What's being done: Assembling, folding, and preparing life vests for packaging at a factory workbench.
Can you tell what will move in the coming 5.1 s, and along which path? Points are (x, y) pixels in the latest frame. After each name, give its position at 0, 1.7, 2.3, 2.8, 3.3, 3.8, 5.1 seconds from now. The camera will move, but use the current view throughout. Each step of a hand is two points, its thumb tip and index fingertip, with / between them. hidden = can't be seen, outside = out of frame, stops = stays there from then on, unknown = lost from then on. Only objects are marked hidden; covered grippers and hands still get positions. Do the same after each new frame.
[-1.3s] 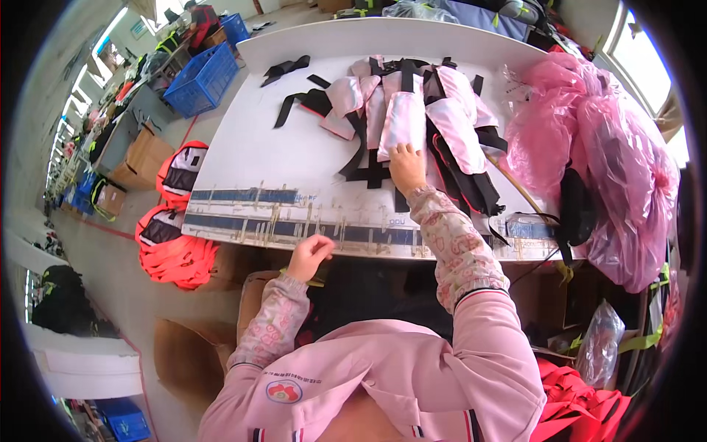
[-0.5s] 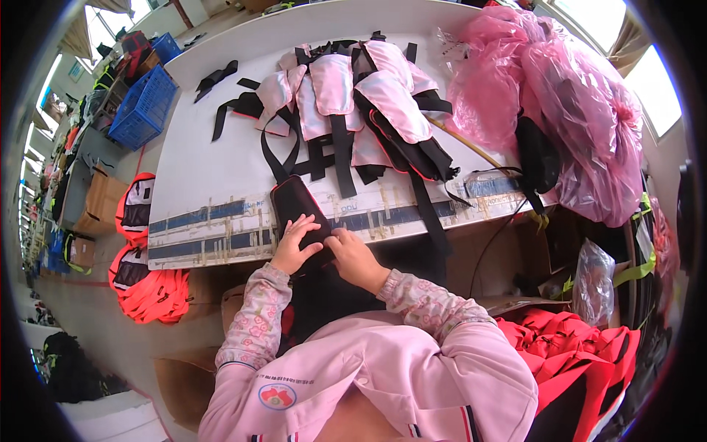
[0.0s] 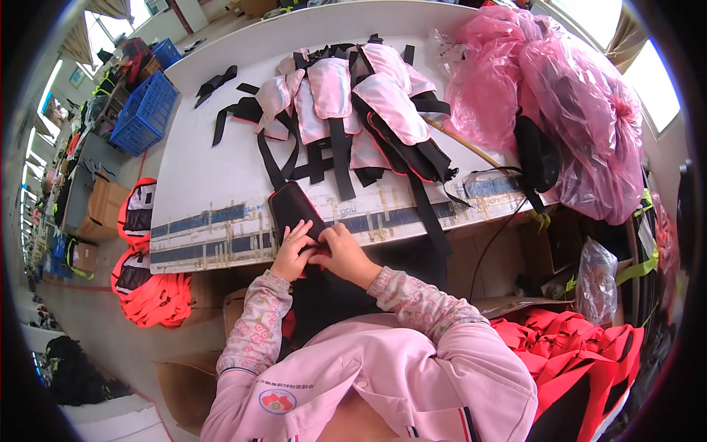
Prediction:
black and red padded strap with pink lining: (296, 215) (255, 220) (240, 229) (240, 236) (305, 223) (319, 206) (199, 328)
left hand: (314, 253)/(315, 242) (271, 242)/(276, 231) (247, 257)/(262, 237) (224, 249)/(262, 228) (274, 229)/(269, 231) (304, 226)/(296, 230) (163, 317)/(162, 330)
right hand: (319, 251)/(327, 243) (298, 228)/(298, 225) (305, 223)/(312, 224) (293, 226)/(287, 231) (298, 253)/(306, 231) (311, 255)/(312, 227) (255, 343)/(251, 332)

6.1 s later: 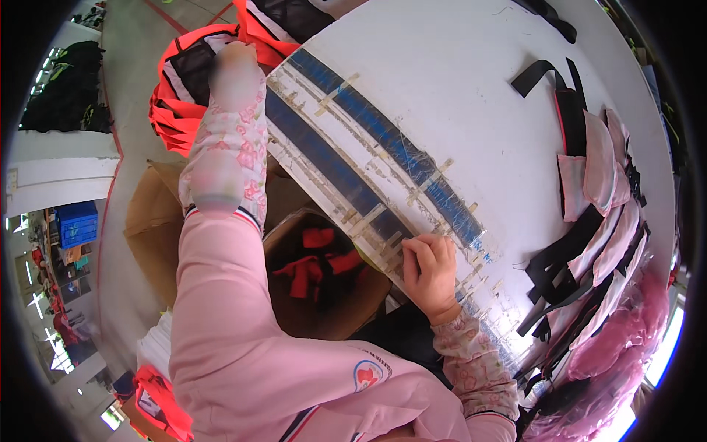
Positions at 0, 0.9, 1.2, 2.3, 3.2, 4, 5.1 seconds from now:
black and red padded strap with pink lining: (616, 243) (616, 243) (616, 243) (453, 192) (483, 194) (500, 217) (515, 220)
left hand: (257, 43)/(243, 47) (269, 202)/(269, 203) (272, 210)/(273, 207) (490, 311)/(516, 308) (479, 328)/(491, 328) (498, 365)/(514, 362) (501, 387)/(510, 377)
right hand: (410, 251)/(411, 245) (423, 236)/(423, 233) (541, 269)/(548, 266) (501, 345)/(514, 340) (493, 336)/(498, 337) (521, 363)/(522, 362) (535, 370)/(524, 370)

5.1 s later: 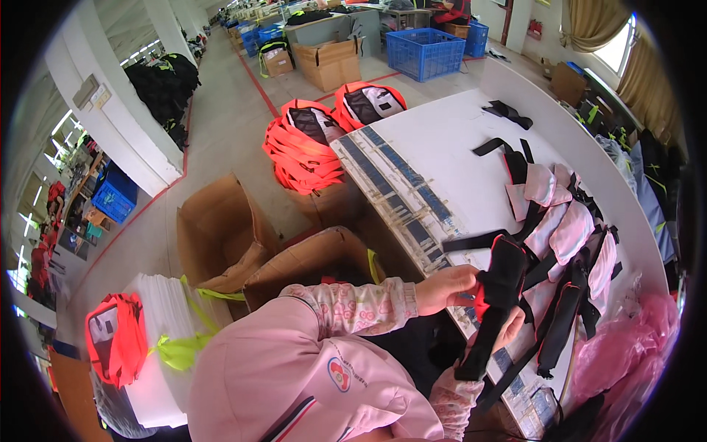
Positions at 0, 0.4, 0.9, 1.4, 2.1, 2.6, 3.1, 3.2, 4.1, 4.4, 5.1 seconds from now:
black and red padded strap with pink lining: (500, 282) (491, 284) (481, 292) (476, 264) (466, 274) (462, 231) (380, 172) (366, 188) hidden hidden hidden
black and red padded strap with pink lining: (559, 323) (559, 323) (559, 323) (559, 323) (559, 323) (559, 323) (559, 323) (559, 323) (572, 319) (496, 243) (468, 244)
left hand: (475, 273)/(484, 280) (466, 276)/(476, 284) (462, 272)/(479, 282) (470, 254)/(480, 263) (470, 281)/(461, 272) (479, 210)/(466, 207) (369, 122)/(367, 122) (346, 119)/(346, 120) (413, 245)/(416, 238) (473, 284)/(482, 276) (444, 287)/(454, 268)
right hand: (517, 310)/(506, 312) (510, 310)/(501, 312) (515, 304)/(498, 295) (484, 296)/(470, 285) (449, 297)/(478, 283) (459, 278)/(471, 269) (399, 293)/(399, 283) (389, 301)/(392, 289) (574, 321)/(576, 321) (462, 287)/(474, 280) (451, 294)/(462, 279)

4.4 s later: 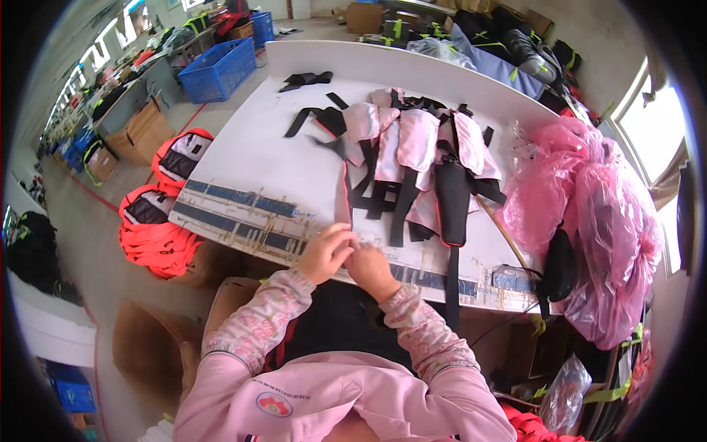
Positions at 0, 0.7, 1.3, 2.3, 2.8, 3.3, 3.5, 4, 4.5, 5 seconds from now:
black and red padded strap with pink lining: (345, 204) (321, 221) (325, 228) (341, 236) (358, 233) (359, 246) (362, 249) (332, 233) (356, 253) (346, 248)
left hand: (350, 252)/(352, 239) (334, 268)/(330, 247) (335, 253)/(335, 248) (334, 238)/(351, 234) (336, 239)/(349, 244) (314, 242)/(340, 240) (318, 246)/(337, 247) (298, 212)/(323, 213) (332, 242)/(330, 237) (331, 230)/(325, 237)
right hand: (348, 258)/(354, 244) (344, 270)/(342, 251) (353, 249)/(357, 244) (374, 237)/(381, 233) (381, 233)/(383, 237) (386, 237)/(382, 245) (398, 232)/(387, 242) (370, 233)/(362, 236) (323, 273)/(357, 241) (326, 259)/(348, 242)

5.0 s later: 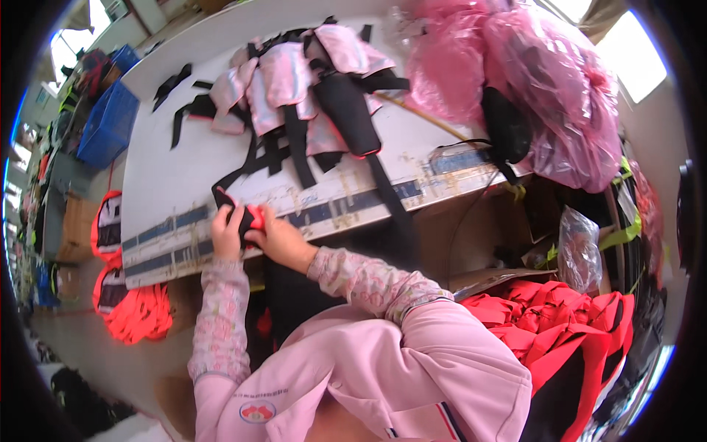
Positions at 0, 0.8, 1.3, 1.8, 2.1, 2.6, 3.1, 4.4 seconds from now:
black and red padded strap with pink lining: (245, 221) (142, 295) (223, 358) hidden hidden hidden hidden hidden
black and red padded strap with pink lining: (348, 113) (348, 113) (342, 101) (278, 87) (278, 216) (269, 211) (242, 212) (261, 228)
left hand: (240, 207)/(240, 216) (106, 260)/(107, 272) (191, 352)/(188, 356) (170, 248)/(167, 242) (240, 223)/(236, 213) (291, 268)/(280, 244) (258, 230)/(256, 226) (240, 234)/(251, 222)
right hand: (250, 237)/(263, 208) (226, 327)/(251, 322) (332, 140)/(341, 120) (344, 115)/(329, 98) (295, 173)/(277, 168) (287, 236)/(275, 225) (279, 235)/(271, 218) (274, 211)/(274, 210)

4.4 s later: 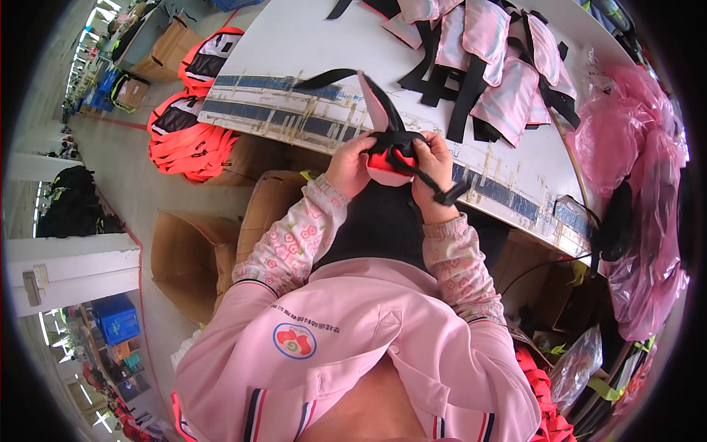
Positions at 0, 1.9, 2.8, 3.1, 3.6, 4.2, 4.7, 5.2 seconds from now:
black and red padded strap with pink lining: (389, 144) (417, 124) (331, 104) (390, 105) (399, 124) (299, 106) (227, 150) hidden
left hand: (368, 136)/(386, 133) (396, 109)/(404, 117) (346, 95)/(355, 101) (379, 105)/(373, 99) (384, 112)/(381, 124) (277, 68)/(268, 81) (194, 113)/(192, 127) (242, 185)/(237, 187)
right hand: (416, 139)/(417, 137) (466, 142)/(469, 124) (419, 124)/(408, 116) (403, 142)/(416, 127) (390, 154)/(414, 132) (343, 185)/(364, 196) (333, 227)/(352, 222) (499, 138)/(507, 121)

